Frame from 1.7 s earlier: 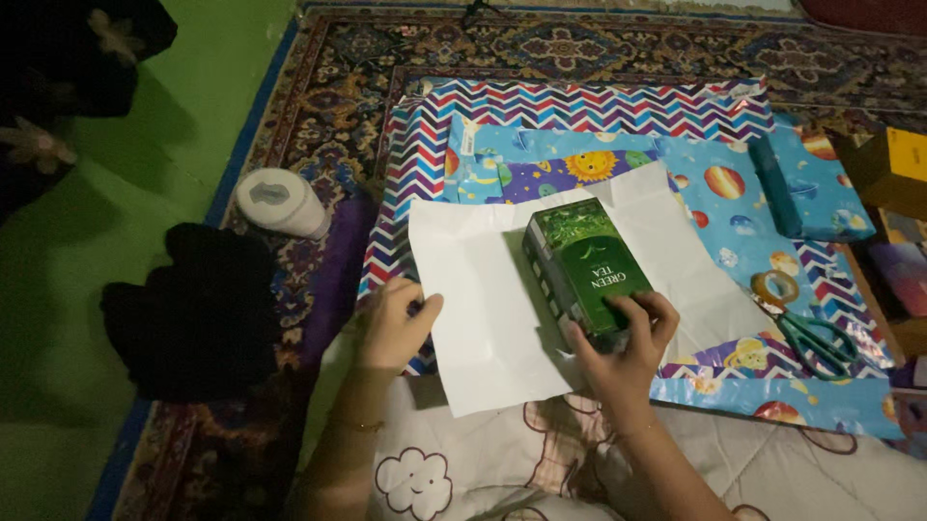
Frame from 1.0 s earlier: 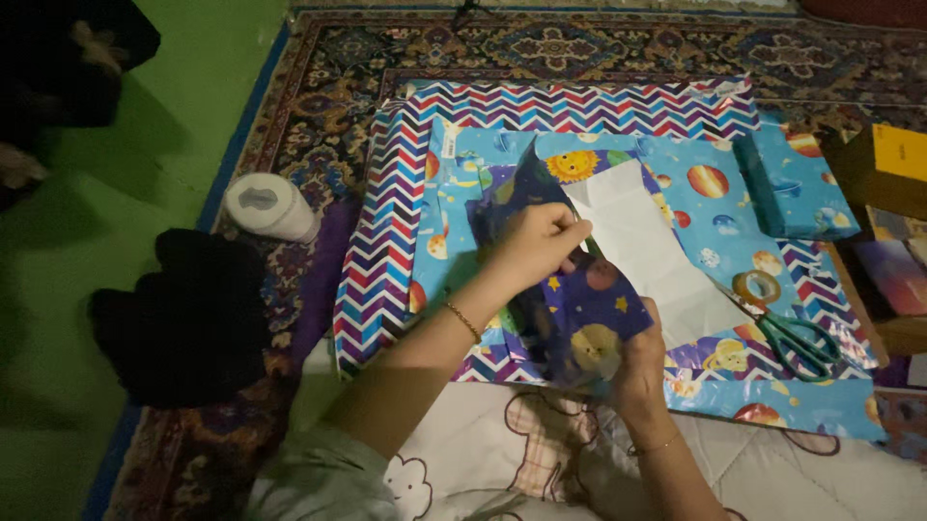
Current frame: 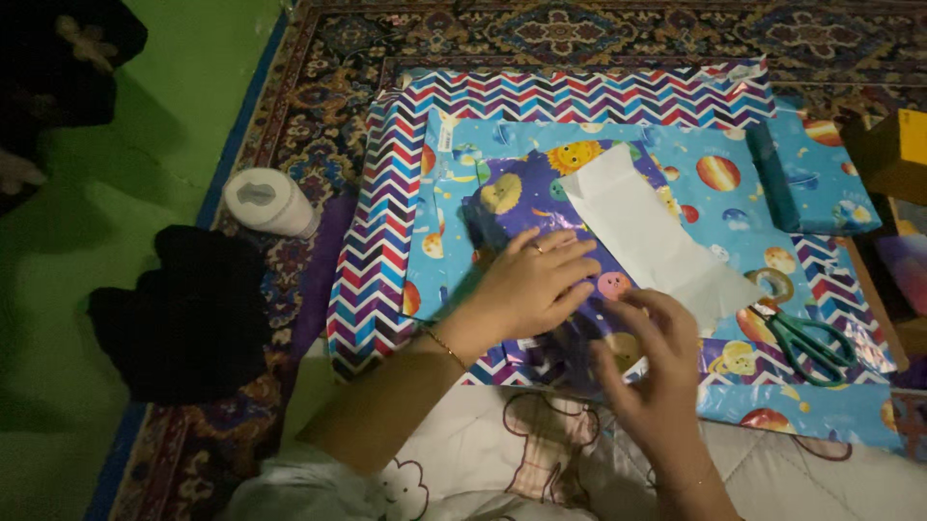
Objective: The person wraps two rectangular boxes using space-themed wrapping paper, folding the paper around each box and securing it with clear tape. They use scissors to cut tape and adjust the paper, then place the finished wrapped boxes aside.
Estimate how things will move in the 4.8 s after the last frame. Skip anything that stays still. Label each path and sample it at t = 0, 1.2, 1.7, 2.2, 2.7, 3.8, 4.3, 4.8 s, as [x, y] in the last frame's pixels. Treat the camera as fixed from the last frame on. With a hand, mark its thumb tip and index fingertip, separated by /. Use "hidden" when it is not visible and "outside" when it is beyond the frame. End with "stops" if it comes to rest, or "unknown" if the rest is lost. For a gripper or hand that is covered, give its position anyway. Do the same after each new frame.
green tea box: hidden hidden hidden hidden [636, 255] [607, 305] hidden hidden
purple space-themed wrapping paper sheet: [587, 268] [599, 259] [607, 261] [599, 266] [588, 293] [590, 334] [595, 298] [594, 294]
left hand: [587, 290]/[592, 270] [578, 276]/[584, 237] [590, 181]/[609, 163] [602, 188]/[619, 183] [594, 227]/[603, 227] [567, 311]/[582, 279] [585, 274]/[570, 263] [568, 263]/[567, 247]
right hand: [599, 348]/[616, 307] [598, 323]/[618, 266] [597, 327]/[619, 267] [617, 296]/[634, 253] [656, 311]/[669, 273] [659, 313]/[671, 307] [647, 220]/[666, 228] [640, 227]/[648, 218]

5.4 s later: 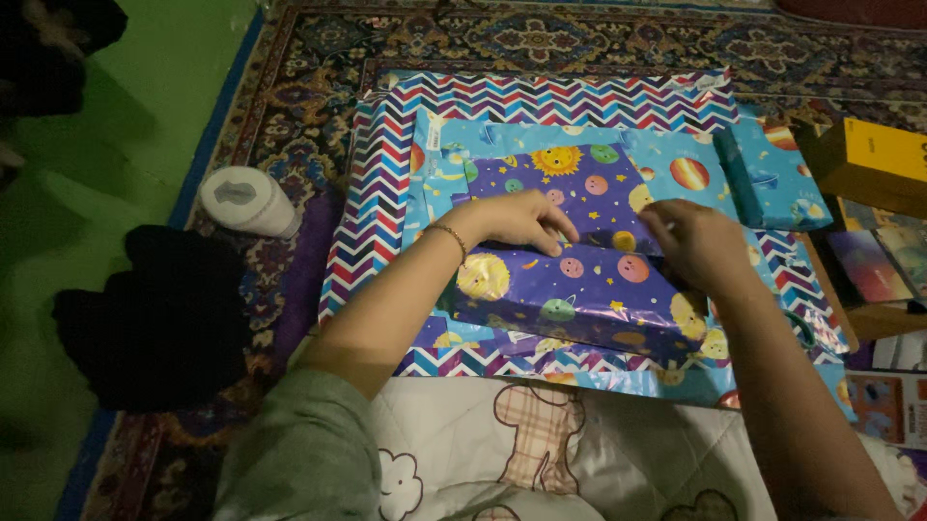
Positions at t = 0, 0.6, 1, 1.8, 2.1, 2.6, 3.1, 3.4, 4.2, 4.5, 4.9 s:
left hand: [554, 256]/[573, 241] [554, 262]/[567, 245] [547, 251]/[543, 230] [473, 273]/[477, 287] [466, 269]/[478, 290] [477, 278]/[487, 275] [478, 276]/[475, 298] [480, 271]/[457, 255] [574, 259]/[557, 255] [574, 253]/[557, 259] [569, 248]/[557, 258]
right hand: [649, 222]/[650, 217] [686, 278]/[708, 248] [683, 271]/[693, 244] [686, 272]/[685, 246] [688, 269]/[689, 248] [695, 263]/[684, 273] [686, 255]/[679, 282] [684, 250]/[676, 280] [632, 260]/[639, 240] [597, 255]/[597, 244] [599, 251]/[598, 248]

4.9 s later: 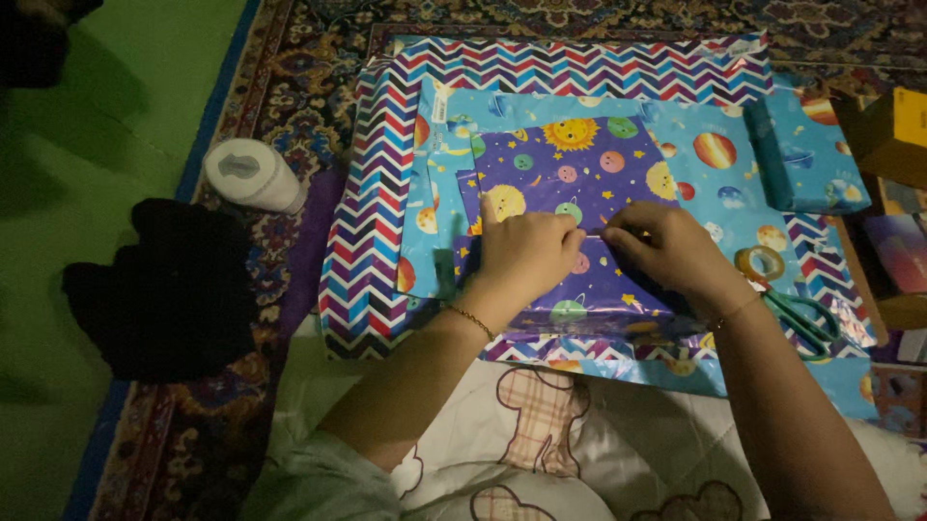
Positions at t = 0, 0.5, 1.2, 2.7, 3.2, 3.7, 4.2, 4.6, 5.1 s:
purple space-themed wrapping paper sheet: [587, 281] [585, 281] [593, 233] [573, 261] [576, 261] [579, 261] [589, 270] [591, 270] [594, 259]
left hand: [579, 234]/[566, 244] [578, 232]/[568, 239] [554, 233]/[559, 198] [481, 201]/[482, 215] [498, 230]/[498, 227] [524, 222]/[514, 178] [598, 239]/[592, 214] [598, 229]/[592, 216] [575, 220]/[580, 193]
right hand: [611, 237]/[610, 234] [606, 335]/[592, 238] [621, 263]/[618, 224] [611, 309]/[609, 223] [611, 308]/[610, 223] [617, 303]/[614, 224] [623, 246]/[629, 221] [622, 228]/[624, 236] [760, 275]/[773, 262]

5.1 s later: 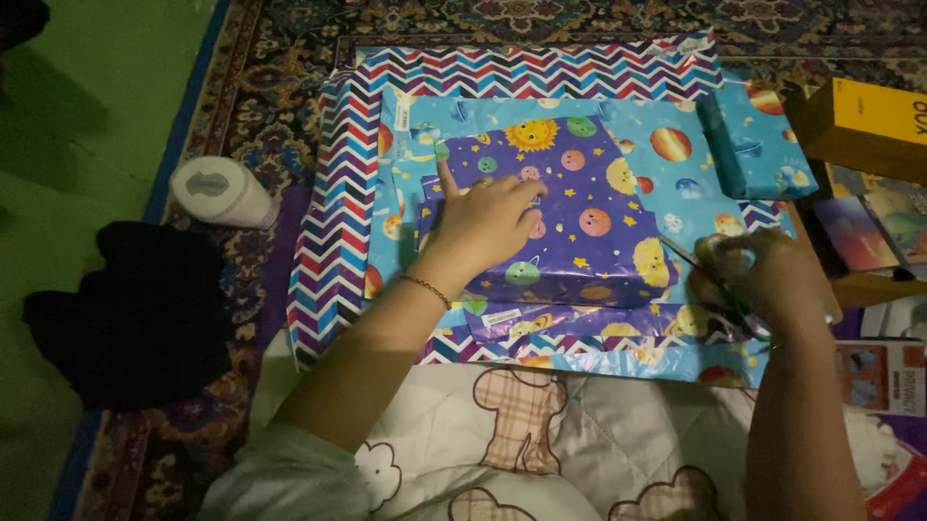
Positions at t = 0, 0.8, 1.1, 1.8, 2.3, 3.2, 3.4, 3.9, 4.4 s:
roll of clear yellowish tape: [720, 256] [646, 309] [631, 312] [647, 330] [652, 325] [719, 314] [737, 317] [710, 324] [692, 329]
left hand: [534, 216]/[538, 190] [624, 321]/[630, 307] [604, 322]/[622, 328] [623, 332]/[631, 345] [636, 328]/[642, 343] [698, 317]/[703, 334] [707, 325]/[708, 345] [688, 324]/[688, 348] [675, 333]/[658, 356]
right hand: [716, 261]/[728, 248] [671, 321]/[650, 301] [653, 312]/[645, 290] [663, 336]/[656, 316] [644, 338]/[645, 312] [720, 327]/[719, 304] [743, 326]/[734, 299] [711, 336]/[712, 312] [691, 341]/[693, 317]

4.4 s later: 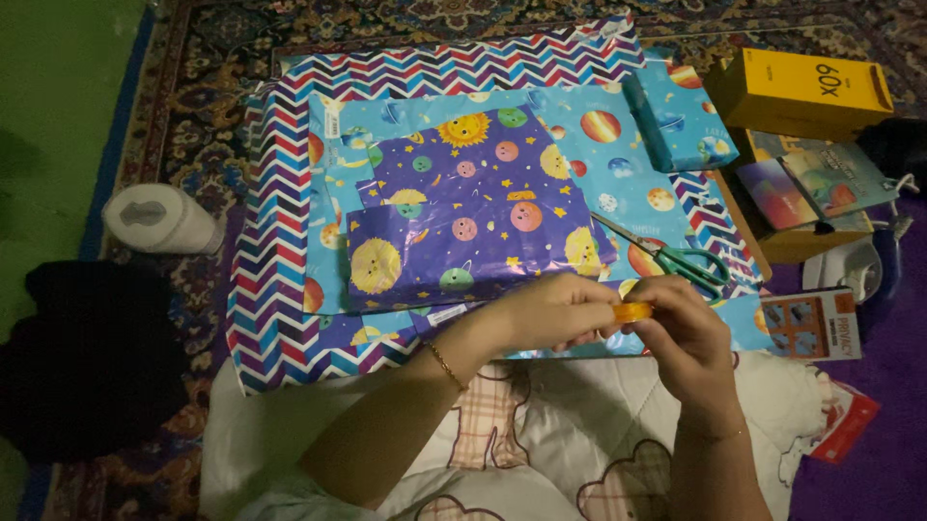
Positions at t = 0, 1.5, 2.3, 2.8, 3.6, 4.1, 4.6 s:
roll of clear yellowish tape: [632, 311] [572, 291] [572, 319] [576, 317] [560, 291] [553, 306] [539, 332]
left hand: [618, 317]/[605, 340] [568, 305]/[591, 295] [560, 324]/[565, 343] [568, 328]/[579, 340] [562, 330]/[558, 298] [562, 339]/[558, 316] [561, 358]/[539, 349]
right hand: [635, 322]/[635, 299] [599, 315]/[603, 294] [598, 315]/[573, 304] [601, 317]/[578, 299] [601, 308]/[597, 289] [588, 311]/[591, 305] [592, 317]/[585, 319]

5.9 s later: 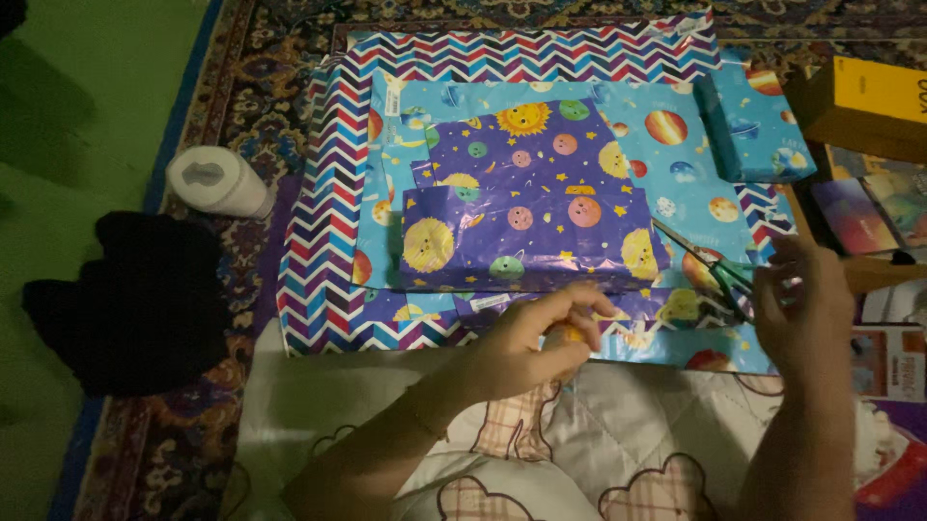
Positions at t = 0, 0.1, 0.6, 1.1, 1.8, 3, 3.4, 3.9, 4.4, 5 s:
roll of clear yellowish tape: [566, 337] [572, 340] [577, 332] [575, 329] [574, 346] [570, 339] [578, 352] [612, 374] [691, 274] hidden
green-handled scissors: [720, 269] [724, 274] [746, 263] [678, 363] [656, 371] [754, 268] [714, 263] [692, 260] stops
left hand: [585, 353]/[608, 316] [583, 357]/[612, 313] [584, 360]/[610, 313] [567, 358]/[596, 292] [577, 371]/[608, 317] [572, 364]/[584, 256] [575, 383]/[593, 268] [595, 390]/[589, 261] [585, 345]/[590, 308] [567, 311]/[565, 240]
right hand: [758, 276]/[774, 251] [755, 287]/[761, 262] [764, 293]/[780, 265] [692, 408]/[692, 328] [669, 411]/[660, 353] [754, 309]/[774, 258] [726, 293]/[755, 254] [635, 378]/[622, 356] [689, 264]/[691, 239] [653, 291]/[660, 288]

